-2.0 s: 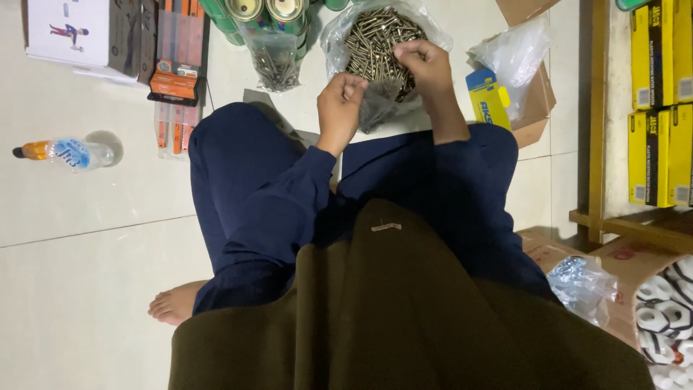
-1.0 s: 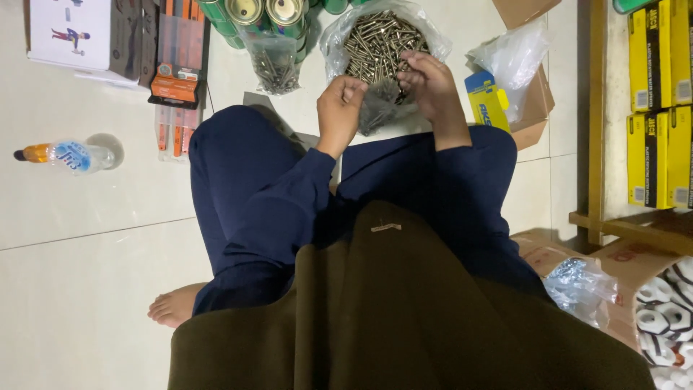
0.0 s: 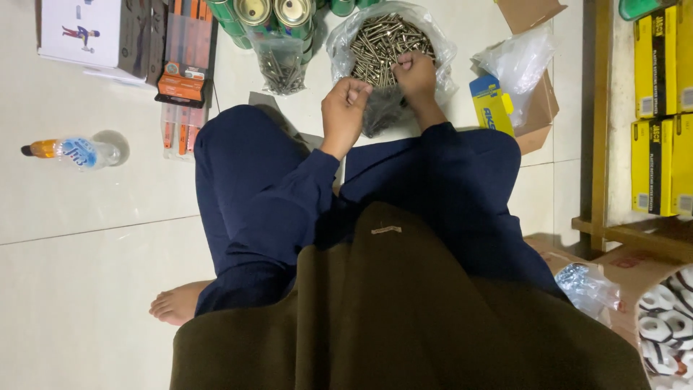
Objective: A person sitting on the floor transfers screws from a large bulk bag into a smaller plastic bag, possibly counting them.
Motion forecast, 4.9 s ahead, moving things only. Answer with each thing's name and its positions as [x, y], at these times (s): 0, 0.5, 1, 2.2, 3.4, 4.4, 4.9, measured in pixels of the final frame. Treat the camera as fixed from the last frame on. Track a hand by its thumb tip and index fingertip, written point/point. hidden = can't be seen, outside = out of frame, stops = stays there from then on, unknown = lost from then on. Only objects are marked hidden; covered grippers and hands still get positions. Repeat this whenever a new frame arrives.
right hand: [395, 68]/[399, 62] [406, 55]/[403, 50] [393, 81]/[393, 75] [407, 47]/[405, 42] [394, 83]/[399, 82] [410, 68]/[409, 61] [404, 90]/[400, 77]

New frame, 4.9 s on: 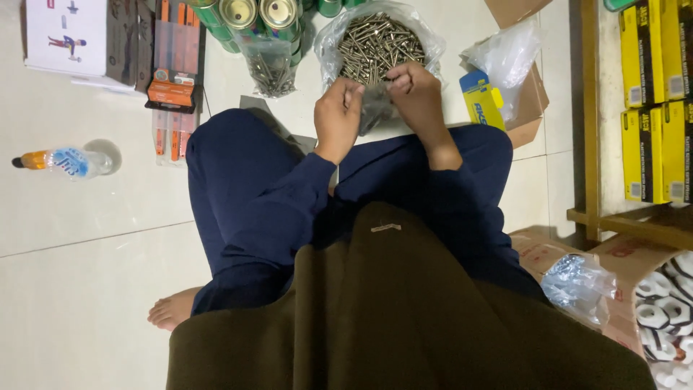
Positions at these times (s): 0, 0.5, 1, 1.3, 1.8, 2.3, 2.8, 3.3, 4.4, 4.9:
right hand: [393, 90]/[389, 77] [374, 96]/[381, 93] [392, 88]/[388, 90] [395, 79]/[398, 74] [399, 82]/[395, 75] [391, 70]/[395, 59] [393, 75]/[393, 66] [397, 96]/[391, 91] [388, 77]/[387, 70] [392, 80]/[390, 81]

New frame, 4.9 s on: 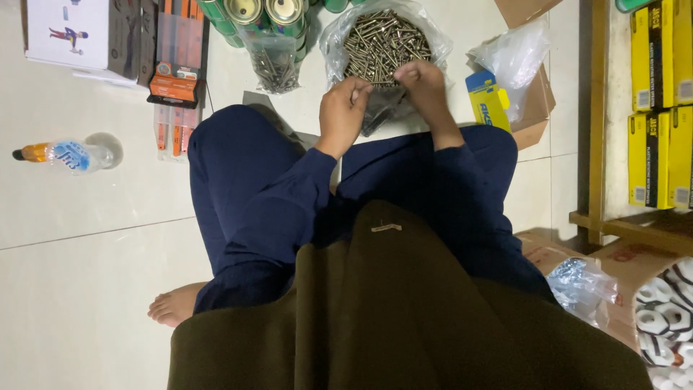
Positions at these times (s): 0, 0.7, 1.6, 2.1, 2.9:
right hand: [399, 76]/[397, 77] [388, 93]/[388, 92] [412, 69]/[416, 62] [391, 76]/[393, 72] [432, 56]/[435, 54]

